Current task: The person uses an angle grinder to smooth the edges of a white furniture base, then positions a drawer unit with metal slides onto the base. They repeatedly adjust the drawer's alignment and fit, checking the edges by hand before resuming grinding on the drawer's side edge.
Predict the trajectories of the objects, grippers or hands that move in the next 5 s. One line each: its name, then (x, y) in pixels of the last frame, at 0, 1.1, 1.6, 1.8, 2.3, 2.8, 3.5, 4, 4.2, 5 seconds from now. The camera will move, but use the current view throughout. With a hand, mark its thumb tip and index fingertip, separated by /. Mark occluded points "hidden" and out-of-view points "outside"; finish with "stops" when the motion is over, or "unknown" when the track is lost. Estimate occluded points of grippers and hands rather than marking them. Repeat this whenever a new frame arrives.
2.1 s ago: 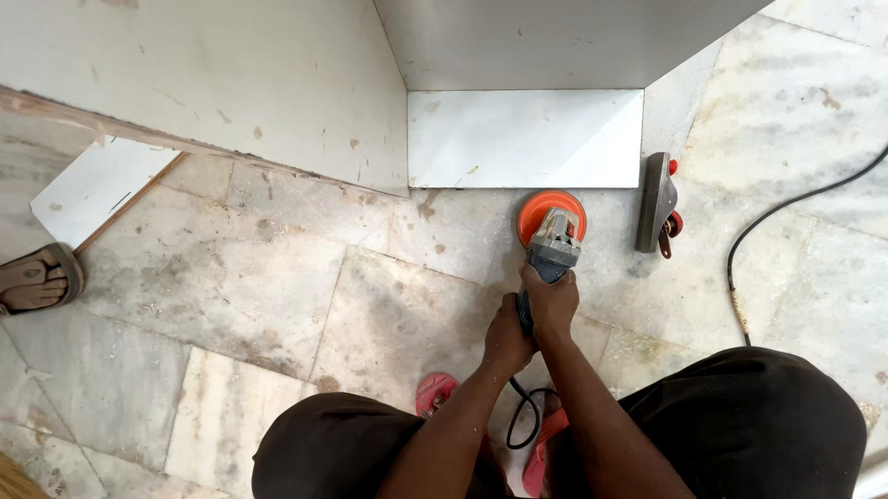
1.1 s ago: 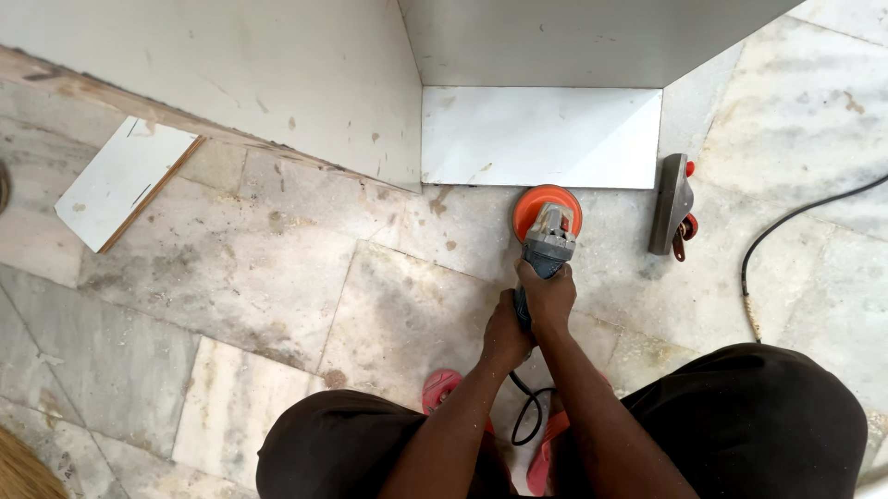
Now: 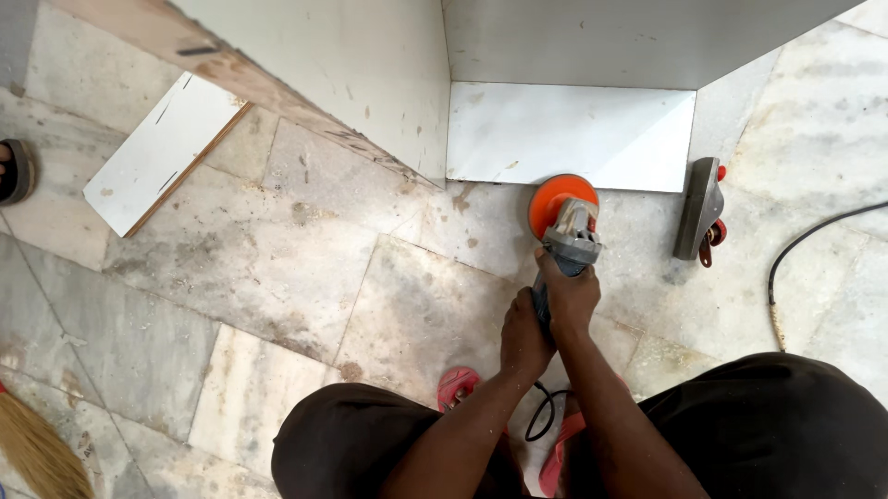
angle grinder with orange disc: (565, 254) (701, 259) (748, 276) (721, 288) (666, 319) (709, 390) (673, 381) (651, 348) (644, 332) (657, 320)
large white drawer unit: (479, 69) (479, 69) (543, 10) (554, 27) (546, 9) (573, 6) (598, 160) stops
left hand: (560, 325)/(533, 297) (485, 234)/(420, 205) (399, 105)/(358, 80) (371, 83)/(321, 40) (308, 47)/(250, 8) outside (324, 130)/(244, 87) (648, 351)/(630, 357) (634, 321)/(644, 310) (654, 319)/(659, 303)
right hand: (541, 252)/(563, 259) (696, 236)/(706, 235) (756, 248)/(758, 242) (719, 265)/(716, 262) (642, 309)/(653, 302) (690, 374)/(699, 365) (651, 378)/(660, 369) (625, 343)/(640, 332) (630, 339)/(647, 323) (640, 322)/(671, 310)

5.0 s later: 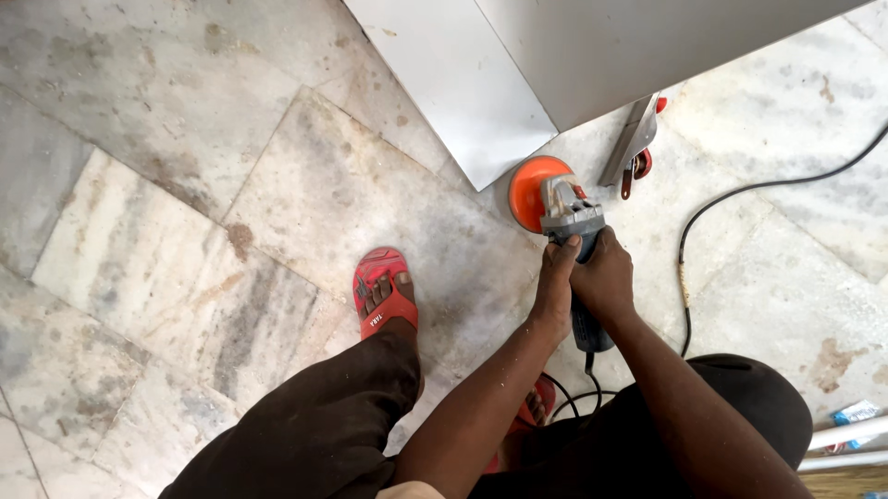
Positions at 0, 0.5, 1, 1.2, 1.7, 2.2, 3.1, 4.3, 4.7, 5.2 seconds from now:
angle grinder with orange disc: (574, 247) (566, 245) (572, 234) (568, 239) (569, 234) (566, 236) (523, 246) (562, 250) (559, 247) (553, 245)
left hand: (573, 240)/(579, 233) (566, 244)/(567, 230) (590, 239)/(579, 230) (586, 236)/(573, 241) (585, 235)/(576, 232) (582, 236)/(573, 232) (536, 247)/(532, 244) (575, 257)/(570, 246) (570, 254)/(563, 242) (563, 252)/(556, 242)
right hand: (557, 245)/(590, 241) (542, 247)/(585, 245) (553, 240)/(579, 229) (553, 241)/(578, 233) (552, 238)/(579, 234) (548, 238)/(577, 234) (518, 254)/(538, 241) (544, 260)/(578, 258) (545, 259)/(575, 246) (534, 259)/(571, 243)

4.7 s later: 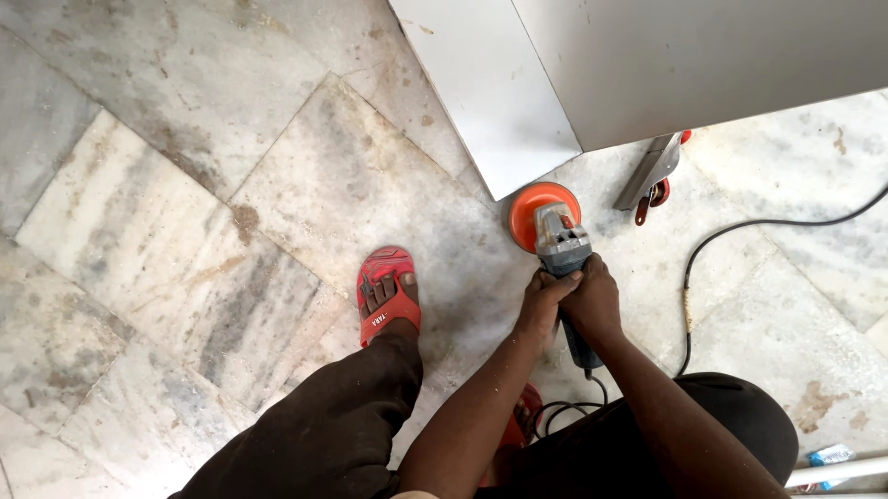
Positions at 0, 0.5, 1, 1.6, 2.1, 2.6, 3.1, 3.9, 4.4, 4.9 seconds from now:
angle grinder with orange disc: (566, 268) (559, 265) (566, 259) (584, 247) (588, 240) (584, 241) (586, 240) (662, 266) (735, 273) (790, 277)
left hand: (577, 275)/(570, 264) (571, 272)/(562, 263) (578, 268)/(570, 257) (594, 259)/(584, 247) (600, 253)/(589, 243) (594, 252)/(583, 242) (599, 251)/(587, 244) (629, 278)/(607, 284) (660, 282)/(625, 290) (688, 303)/(662, 261)
right hand: (551, 278)/(581, 269) (541, 276)/(577, 266) (549, 272)/(584, 257) (562, 258)/(599, 252) (565, 253)/(601, 249) (563, 256)/(596, 248) (568, 256)/(599, 247) (602, 270)/(627, 278) (625, 270)/(638, 281) (673, 260)/(666, 261)

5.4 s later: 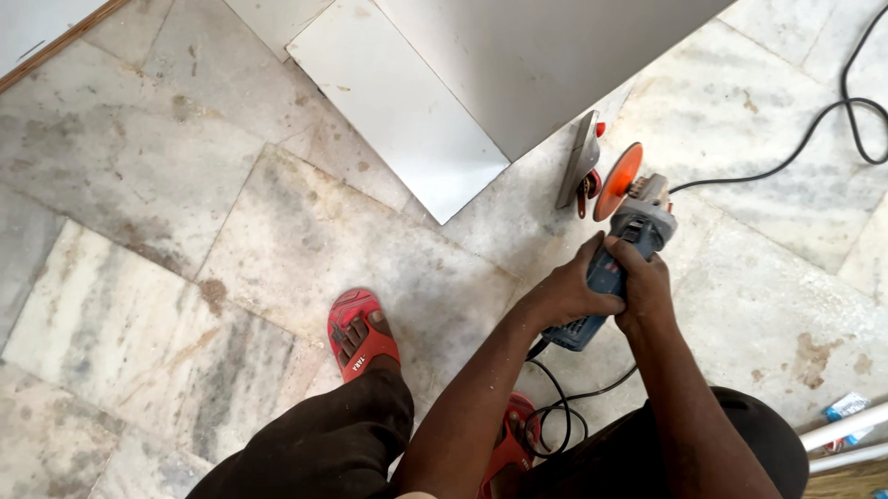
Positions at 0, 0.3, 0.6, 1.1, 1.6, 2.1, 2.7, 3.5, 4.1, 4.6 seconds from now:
angle grinder with orange disc: (620, 254) (622, 256) (652, 278) (679, 290) (653, 292) (651, 292) (650, 235) stops
left hand: (617, 312)/(597, 233) (612, 315)/(607, 240) (607, 322)/(612, 268) (618, 354)/(601, 300) (616, 346)/(599, 307) (604, 337)/(594, 304) (565, 317)/(556, 296) (326, 122)/(314, 120) (320, 108)/(316, 107) (307, 128)/(291, 79)
right hand: (614, 239)/(611, 239) (618, 243)/(612, 245) (624, 254)/(620, 260) (662, 266)/(657, 277) (663, 263)/(665, 279) (662, 257)/(673, 288) (574, 223)/(601, 203) (459, 235)/(450, 198) (439, 210)/(404, 149) (445, 213)/(402, 152)

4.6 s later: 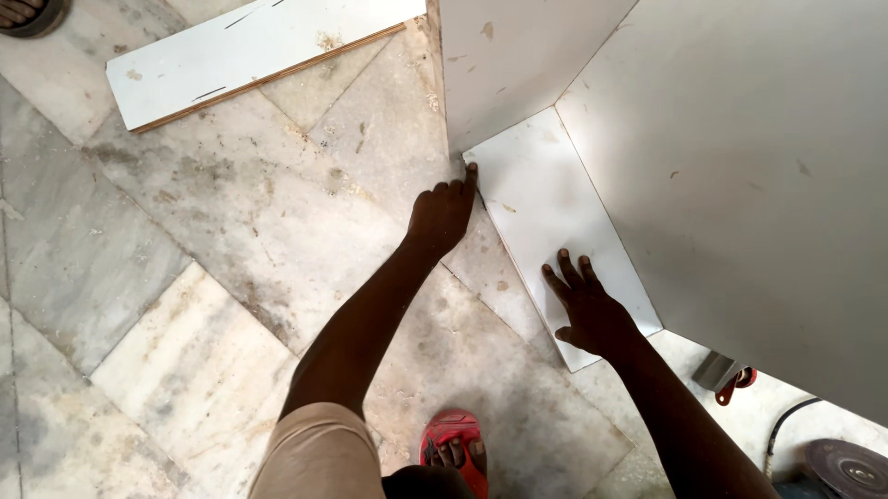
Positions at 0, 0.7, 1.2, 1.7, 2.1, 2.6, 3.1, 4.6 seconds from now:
large white drawer unit: (659, 159) (659, 159) (659, 159) (659, 159) (659, 159) (659, 159) (659, 159) outside
left hand: (457, 204)/(469, 161) (454, 181)/(470, 145) (458, 193)/(457, 174) (506, 115)/(443, 10) (498, 66)/outside (438, 257)/(489, 220) (515, 37)/outside outside
right hand: (563, 336)/(544, 267) (564, 336)/(544, 266) (570, 340)/(548, 269) (552, 342)/(533, 274) (538, 338)/(537, 279) (526, 203)/(513, 195) (515, 229)/(503, 195) unknown

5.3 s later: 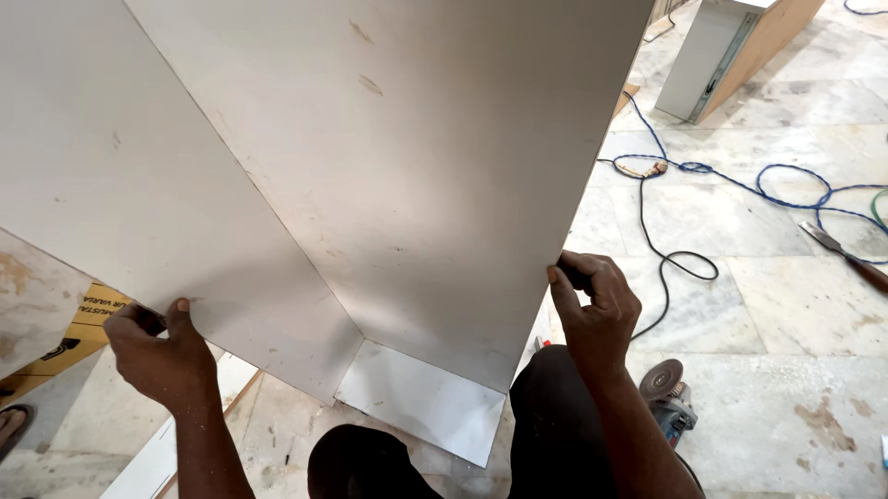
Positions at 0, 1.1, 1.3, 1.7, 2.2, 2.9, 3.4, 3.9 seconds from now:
large white drawer unit: (375, 173) (398, 229) (401, 230) (397, 231) (354, 170) outside outside outside
left hand: (185, 307)/(150, 315) (468, 314)/(404, 276) (473, 313)/(403, 277) (455, 318)/(388, 284) (563, 301)/(471, 249) (535, 290)/(461, 225) outside unknown
right hand: (551, 266)/(560, 255) (525, 329)/(535, 322) (525, 333)/(539, 326) (529, 340)/(537, 334) (530, 342)/(529, 335) (588, 94)/(592, 84) (571, 76)/(578, 65) (556, 60)/(566, 56)

